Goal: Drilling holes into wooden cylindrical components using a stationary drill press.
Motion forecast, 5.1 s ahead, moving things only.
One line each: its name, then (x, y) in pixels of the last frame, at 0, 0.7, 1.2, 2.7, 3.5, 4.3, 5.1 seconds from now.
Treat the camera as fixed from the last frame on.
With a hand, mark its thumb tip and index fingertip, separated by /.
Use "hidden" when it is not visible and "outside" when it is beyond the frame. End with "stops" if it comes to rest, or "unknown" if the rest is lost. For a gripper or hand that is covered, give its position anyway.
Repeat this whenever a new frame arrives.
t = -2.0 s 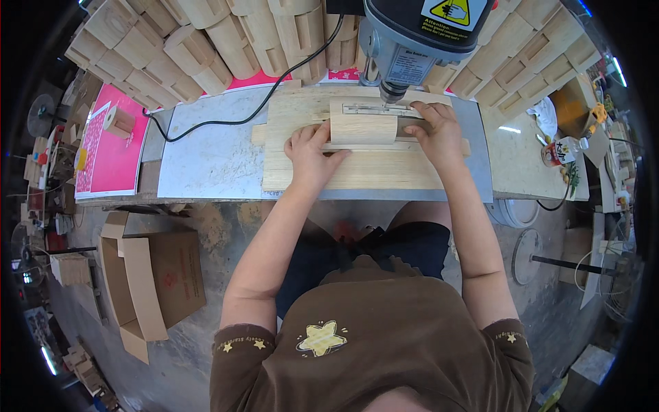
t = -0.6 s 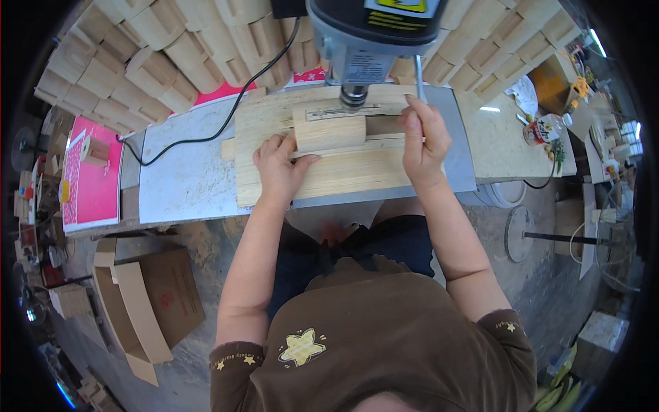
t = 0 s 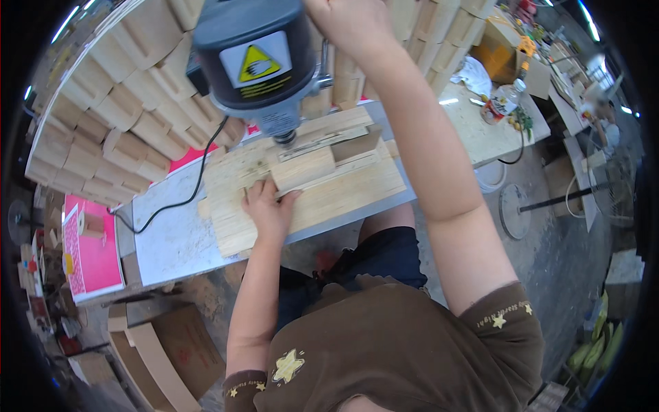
grooved wooden cylinder: (302, 166) (307, 162) (307, 161) (241, 230) (313, 195) (289, 166) (292, 165)
wooden drilling jig: (338, 157) (341, 154) (342, 153) (317, 204) (346, 187) (324, 158) (326, 158)
drill press feed lever with red knob: (324, 54) (338, 102) (340, 105) hidden hidden hidden (338, 91)
left hand: (295, 192)/(281, 180) (298, 192)/(280, 171) (299, 193)/(281, 170) (215, 227)/(220, 240) (311, 231)/(285, 205) (280, 200)/(263, 177) (280, 201)/(265, 177)
right hand: outside/(322, 7) (354, 129)/(347, 128) (351, 131)/(346, 125) (338, 189)/(334, 171) (358, 181)/(352, 155) (366, 61)/(376, 34) (353, 118)/(350, 109)

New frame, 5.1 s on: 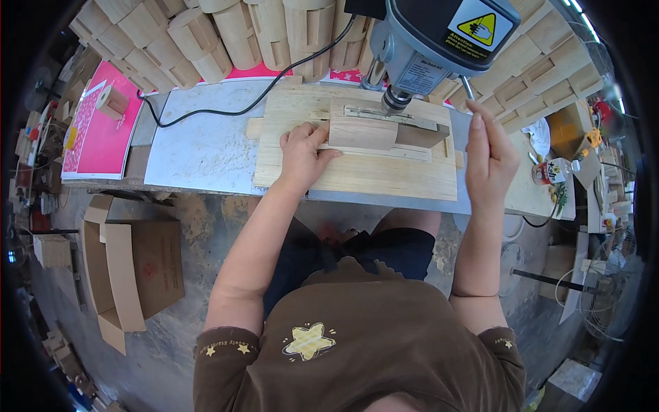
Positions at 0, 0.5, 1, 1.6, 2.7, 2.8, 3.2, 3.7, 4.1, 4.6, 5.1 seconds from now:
grooved wooden cylinder: (364, 128) (363, 130) (386, 130) (387, 130) (387, 129) (387, 129) (313, 148) (175, 159) (179, 159) (148, 203) (134, 201)
wooden drilling jig: (399, 137) (396, 137) (416, 140) (419, 140) (424, 135) (424, 136) (385, 161) stops
drill press feed lever with red knob: (467, 88) (462, 99) (488, 52) (473, 97) (499, 35) stops
left hand: (335, 156)/(332, 126) (334, 156)/(330, 128) (357, 157)/(353, 126) (358, 155)/(352, 127) (373, 151)/(359, 125) (372, 150)/(358, 125) (297, 161)/(287, 133) (185, 166)/(165, 149) (188, 171)/(160, 156) (150, 193)/(170, 163) (132, 202)/(146, 169)
right hand: (471, 118)/(468, 108) (450, 125)/(449, 111) outside/(482, 5) (473, 126)/(464, 122) (472, 58)/(471, 44) (443, 110)/(443, 89) (425, 162)/(425, 147) (426, 171)/(427, 155) stops

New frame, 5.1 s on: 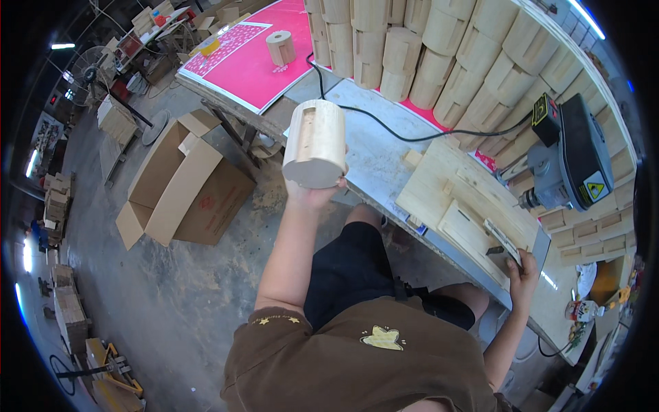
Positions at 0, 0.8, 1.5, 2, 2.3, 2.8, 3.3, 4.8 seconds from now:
grooved wooden cylinder: (315, 142) (263, 35) (274, 27) stops
grooved wooden cylinder: (401, 49) (401, 49) (401, 49) (401, 49) (402, 50) (401, 55) (436, 182) (503, 229)
wooden drilling jig: (484, 242) (486, 258) (486, 259) (484, 250) (485, 246) (484, 244) (480, 248) (511, 244)
left hand: (294, 140)/(332, 126) (268, 39)/(249, 38) (280, 29)/(259, 26) (310, 38)/(287, 32) (400, 77)/(379, 53) (406, 72)/(380, 54) (426, 170)/(425, 154) (478, 236)/(477, 213)
right hand: (512, 263)/(519, 252) (511, 278)/(518, 269) (508, 284)/(515, 277) (506, 280)/(515, 268) (505, 274)/(515, 261) (502, 268)/(512, 256) (502, 267)/(511, 253) (516, 250)/(525, 237)

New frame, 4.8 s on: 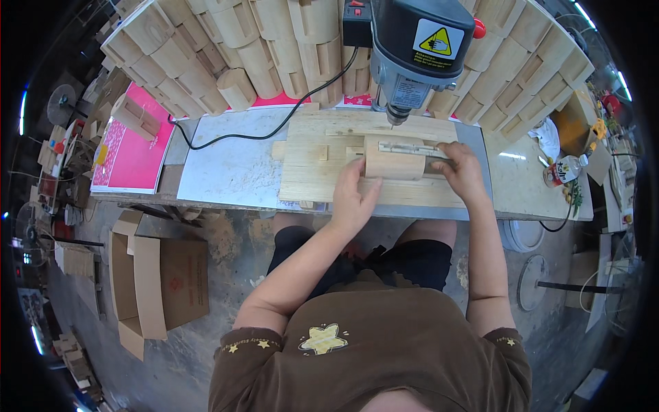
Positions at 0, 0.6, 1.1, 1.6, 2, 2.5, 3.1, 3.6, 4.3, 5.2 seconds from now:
grooved wooden cylinder: (394, 160) (372, 146) (371, 146) (371, 148) (371, 147) (394, 148) (394, 150) (391, 149) (360, 167) (391, 178)
wooden drilling jig: (425, 164) (404, 152) (403, 152) (403, 156) (402, 152) (423, 154) (423, 158) (421, 155) (404, 176) (422, 184)
drill press feed lever with red knob: (475, 35) (475, 35) (470, 79) (449, 118) (455, 109) (470, 61) (448, 118) (466, 62) (475, 39) (475, 39)
left hand: (378, 181)/(364, 160) (353, 174)/(346, 149) (351, 172)/(345, 150) (351, 173)/(346, 155) (350, 172)/(345, 153) (370, 173)/(364, 150) (371, 174)/(366, 150) (372, 172)/(366, 150) (340, 188)/(334, 172) (370, 181)/(357, 179)
right hand: (435, 166)/(437, 148) (451, 101)/(461, 82) (480, 57)/(480, 69) (444, 146)/(443, 141) (454, 134)/(456, 141) (470, 26)/(473, 42) (437, 146)/(437, 142) (467, 33)/(472, 46) (429, 168)/(430, 154) (427, 181)/(430, 163)

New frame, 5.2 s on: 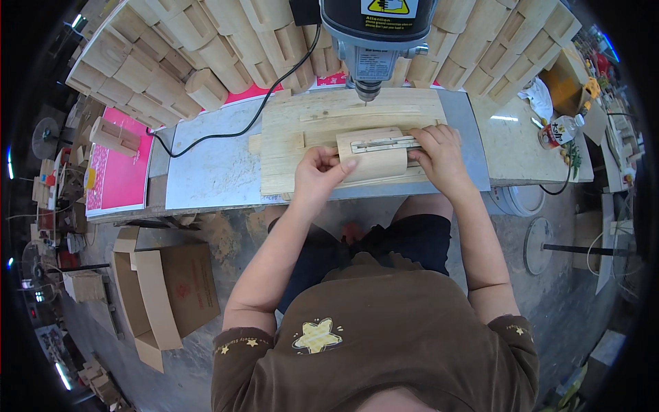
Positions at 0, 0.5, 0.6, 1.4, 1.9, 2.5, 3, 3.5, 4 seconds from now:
grooved wooden cylinder: (372, 156) (371, 127) (364, 125) (354, 126) (350, 128) (356, 125) (370, 123) stops
wooden drilling jig: (409, 158) (406, 128) (398, 126) (390, 127) (386, 127) (392, 125) (405, 125) stops
drill press feed lever with red knob: outside outside outside (450, 25) (433, 78) (437, 31) (432, 56) (425, 78) (444, 7)
left hand: (351, 161)/(338, 160) (358, 164)/(341, 132) (349, 155)/(331, 124) (336, 153)/(327, 131) (332, 154)/(325, 131) (338, 154)/(330, 133) (351, 152)/(341, 127) (352, 152)/(343, 126) (357, 149)/(346, 129)
right hand: (413, 153)/(414, 134) (410, 129)/(422, 101) (401, 125)/(413, 97) outside (432, 106)/(430, 99) outside/(448, 8) (448, 55)/(449, 64) (418, 111)/(417, 102) outside

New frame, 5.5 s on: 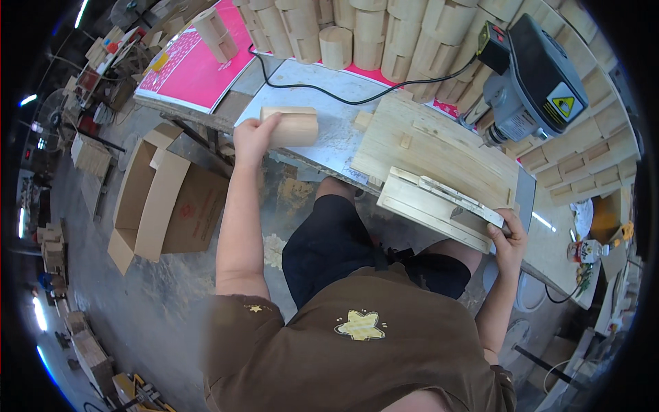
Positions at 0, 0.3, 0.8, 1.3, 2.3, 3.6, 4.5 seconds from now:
grooved wooden cylinder: (289, 127) (338, 139) (399, 172) (444, 185) (453, 155) (465, 161) (476, 164)
wooden drilling jig: (445, 209) (448, 202) (460, 211) (467, 206) (478, 173) (489, 181) (499, 182)
drill press feed lever with red knob: hidden hidden (573, 103) (573, 103) (581, 109) hidden (537, 159)
left hand: (277, 114)/(268, 130) (302, 112)/(310, 124) (384, 145)/(380, 155) (428, 200)/(422, 172) (429, 169)/(429, 145) (437, 174)/(438, 145) (448, 179)/(448, 152)
right hand: (488, 225)/(492, 214) (496, 219)/(502, 206) (500, 228)/(506, 214) (484, 212)/(491, 200) (580, 96)/(575, 85) (582, 105)/(578, 105) (523, 182)/(521, 171)

